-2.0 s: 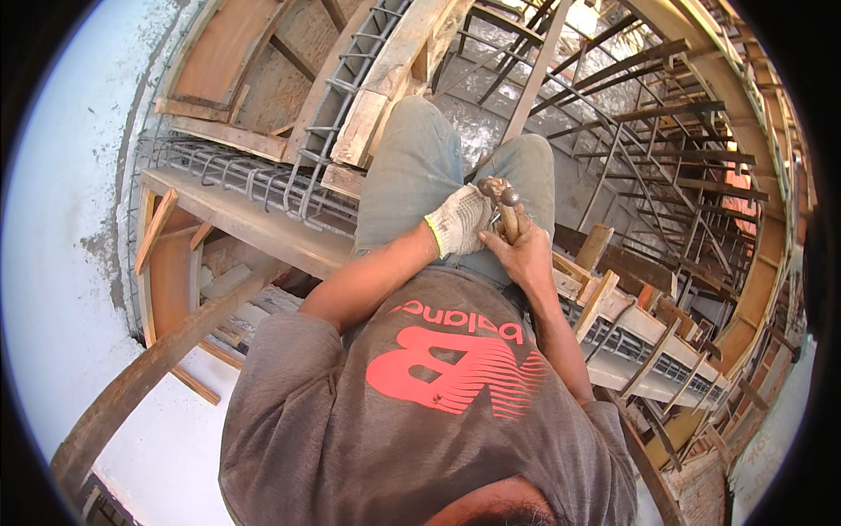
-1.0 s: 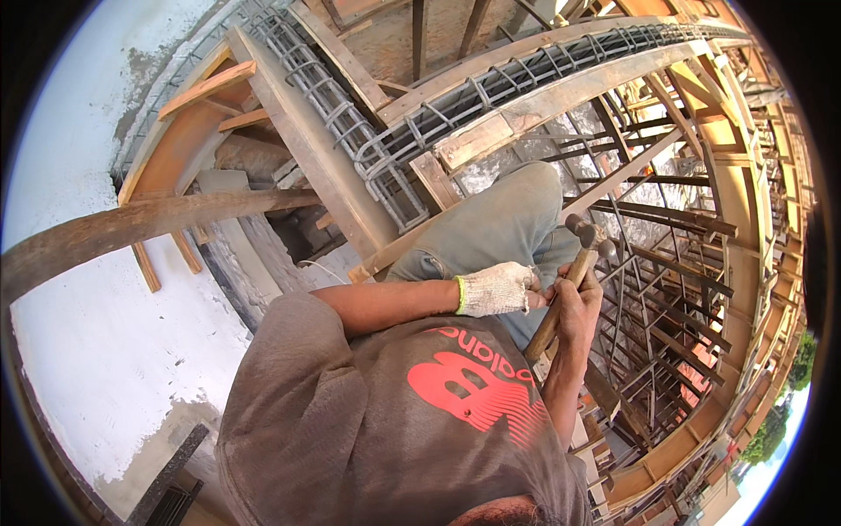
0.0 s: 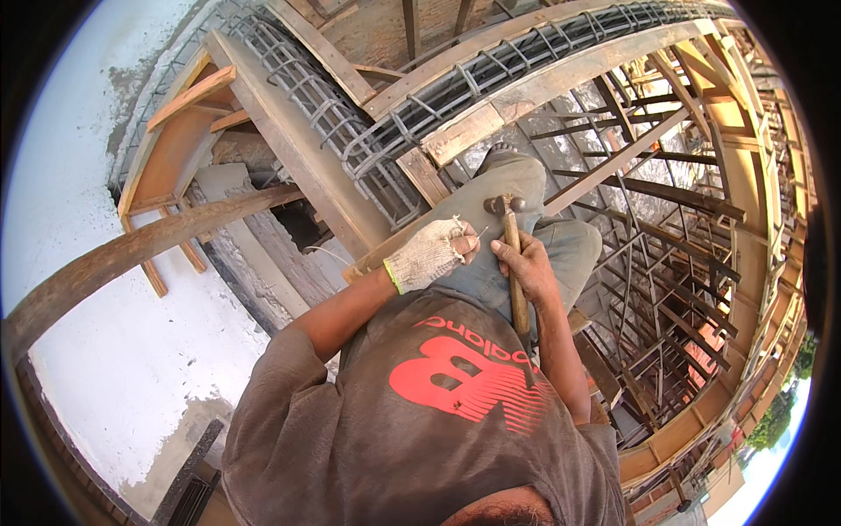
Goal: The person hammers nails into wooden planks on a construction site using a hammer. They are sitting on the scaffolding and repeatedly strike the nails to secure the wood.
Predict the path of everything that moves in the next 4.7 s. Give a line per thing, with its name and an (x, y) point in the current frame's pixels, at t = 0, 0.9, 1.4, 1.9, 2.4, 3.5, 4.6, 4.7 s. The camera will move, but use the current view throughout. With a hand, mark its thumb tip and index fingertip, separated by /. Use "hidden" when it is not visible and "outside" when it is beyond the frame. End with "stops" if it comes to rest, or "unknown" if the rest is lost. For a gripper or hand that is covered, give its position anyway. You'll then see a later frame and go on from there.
claw hammer with wooden handle: (515, 270) (522, 282) (520, 277) (522, 273) (519, 275) (499, 264) (493, 257) (494, 257)
left hand: (474, 243)/(472, 251) (437, 211)/(444, 233) (412, 208)/(411, 236) (421, 209)/(428, 223) (420, 200)/(432, 216) (400, 189)/(409, 211) stops
right hand: (494, 244)/(499, 249) (511, 245)/(508, 233) (510, 243)/(509, 230) (513, 241)/(511, 232) (510, 237)/(508, 229) (499, 237)/(487, 227) stops

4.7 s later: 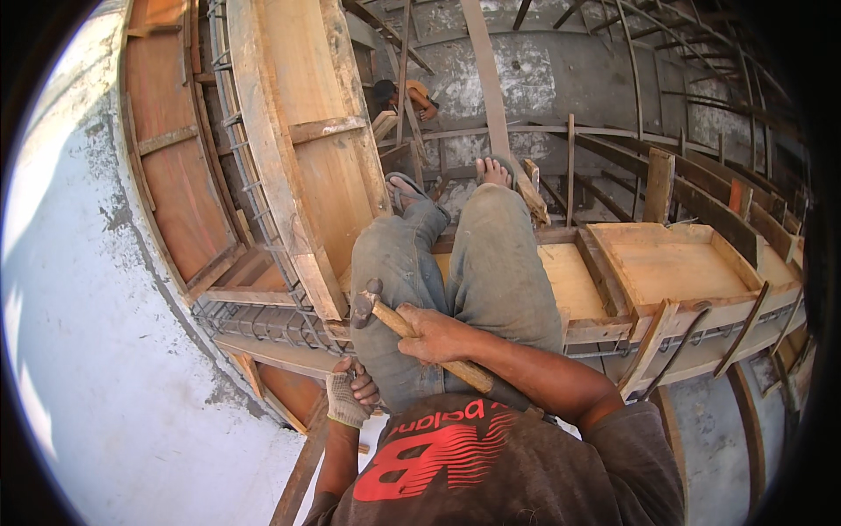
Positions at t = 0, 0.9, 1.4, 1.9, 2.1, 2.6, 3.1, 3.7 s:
claw hammer with wooden handle: (431, 343) (441, 340) (449, 318) (460, 327) (436, 352) (448, 332) (439, 354) (469, 368)
left hand: (345, 359)/(355, 371) (339, 348)/(353, 364) (346, 340)/(354, 351) (319, 341)/(341, 347) (339, 319)/(363, 320) (398, 296)/(419, 310) (389, 314)/(414, 326) (393, 317)/(421, 340)
right hand: (400, 344)/(401, 324) (398, 335)/(397, 326) (402, 310)/(402, 302) (408, 323)/(407, 310) (412, 355)/(403, 332) (428, 364)/(435, 339) (432, 375)/(417, 340) (483, 261)/(489, 248)

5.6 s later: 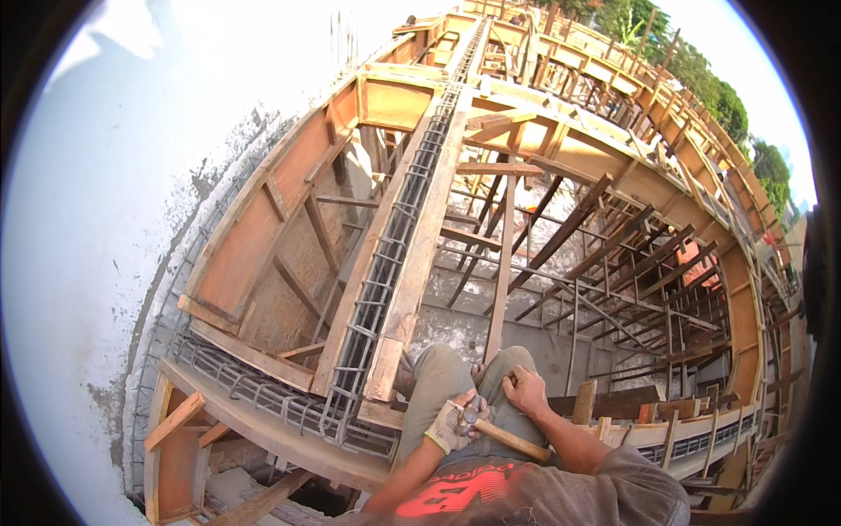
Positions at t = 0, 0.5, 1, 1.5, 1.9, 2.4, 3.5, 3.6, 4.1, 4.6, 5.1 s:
left hand: (470, 388)/(480, 406) (451, 382)/(466, 403) (443, 380)/(462, 400) (445, 382)/(463, 403) (452, 384)/(467, 403) (459, 384)/(473, 403) stops
right hand: (508, 380)/(512, 379) (496, 377)/(499, 375) (494, 375)/(495, 372) (494, 376)/(495, 373) (497, 377)/(498, 374) stops

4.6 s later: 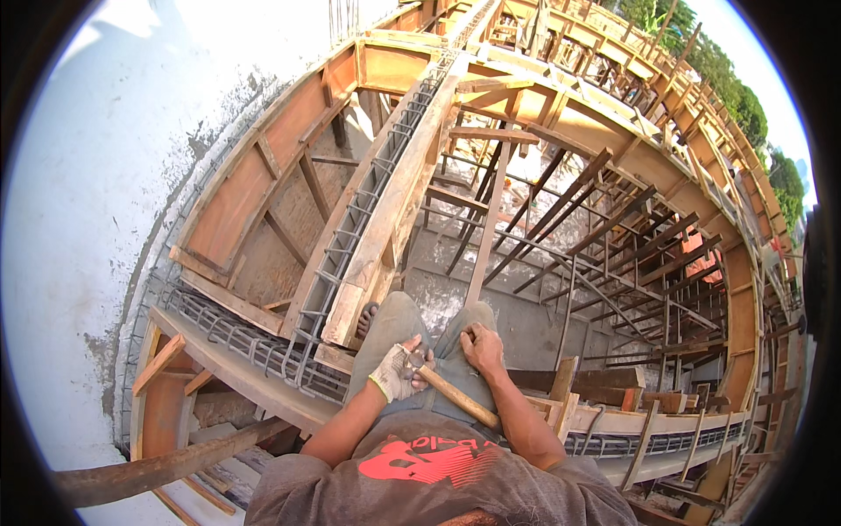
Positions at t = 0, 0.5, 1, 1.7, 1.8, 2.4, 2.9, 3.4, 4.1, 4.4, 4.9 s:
claw hammer with wooden handle: (452, 392) (452, 392) (452, 392) (452, 392) (452, 391) (452, 391) (446, 388) (445, 385) (459, 390) (463, 394) (431, 379)
left hand: (415, 335)/(428, 355) (417, 335)/(425, 353) (416, 335)/(427, 354) (416, 335)/(427, 354) (416, 335)/(427, 354) (417, 335)/(426, 354) (416, 336)/(429, 353) (418, 336)/(427, 353) (429, 340)/(435, 354) (432, 346)/(436, 359) (423, 343)/(428, 355)
right hand: (465, 335)/(468, 332) (464, 334)/(467, 332) (464, 334)/(468, 332) (465, 334)/(468, 332) (464, 334)/(467, 331) (463, 335)/(467, 333) (436, 396)/(443, 371) (427, 385)/(437, 364) (429, 392)/(435, 392) (435, 395)/(464, 397) (416, 393)/(447, 388)

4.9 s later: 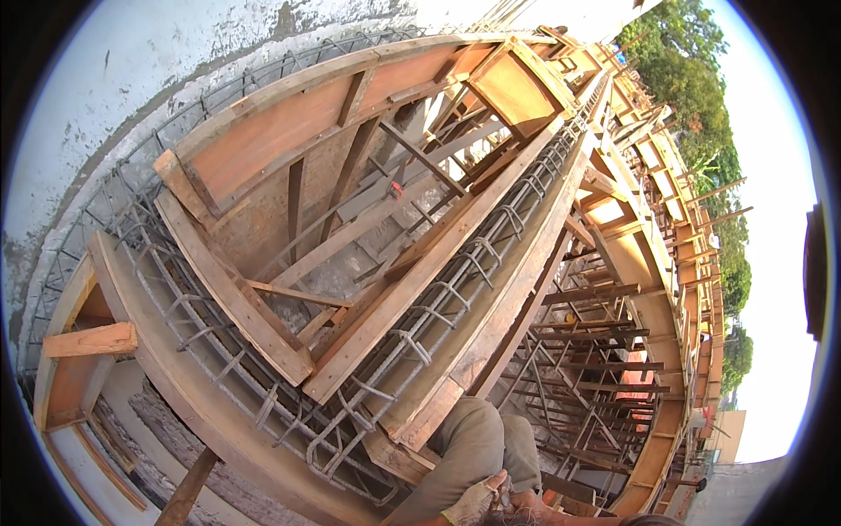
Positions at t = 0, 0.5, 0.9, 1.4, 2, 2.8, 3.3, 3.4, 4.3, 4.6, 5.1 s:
claw hammer with wooden handle: (507, 504) (515, 508) (512, 502) (497, 496) (533, 501) (489, 473) (487, 467) (486, 471) (478, 468) stops
left hand: (505, 465)/(508, 480) (502, 460)/(506, 476) (502, 457)/(503, 469) (486, 445)/(489, 464) (491, 462)/(508, 463) (487, 475)/(495, 455) (481, 469)/(481, 448) (493, 471)/(492, 450) (492, 438)/(501, 444) (498, 439)/(503, 446) (505, 444)/(505, 452)
right hand: (488, 514)/(516, 511) (488, 505)/(508, 505) (483, 498)/(492, 500) (493, 508)/(489, 505) (526, 500)/(523, 498) (489, 478)/(487, 468) (490, 472)/(488, 465) (485, 471)/(483, 465) (472, 476)/(475, 462) stops

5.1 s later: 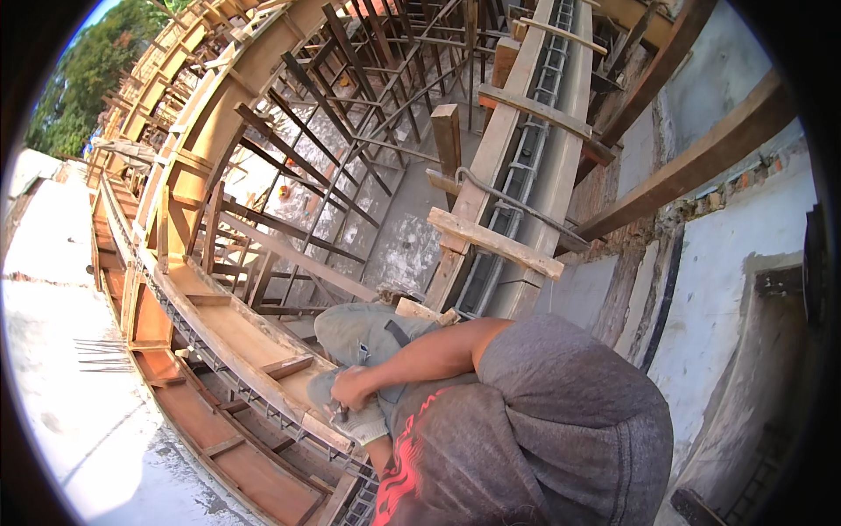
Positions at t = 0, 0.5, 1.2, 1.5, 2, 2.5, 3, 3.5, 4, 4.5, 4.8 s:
claw hammer with wooden handle: (360, 393) (365, 388) (374, 381) (372, 387) (382, 389) (417, 368) (417, 365) stops
left hand: (319, 400)/(339, 373) (323, 407)/(345, 383) (325, 404)/(348, 384) (325, 407)/(348, 388) (326, 408)/(350, 392) (335, 396)/(357, 388) stops
right hand: (358, 404)/(352, 401) (364, 398)/(358, 394) (360, 401)/(354, 396) (357, 408)/(351, 401) (368, 403)/(356, 394) (484, 276)/(454, 268) (534, 270)/(479, 246) (524, 262)/(476, 243) (480, 255)/(479, 225) (474, 242)/(491, 234) (476, 242)/(492, 234)

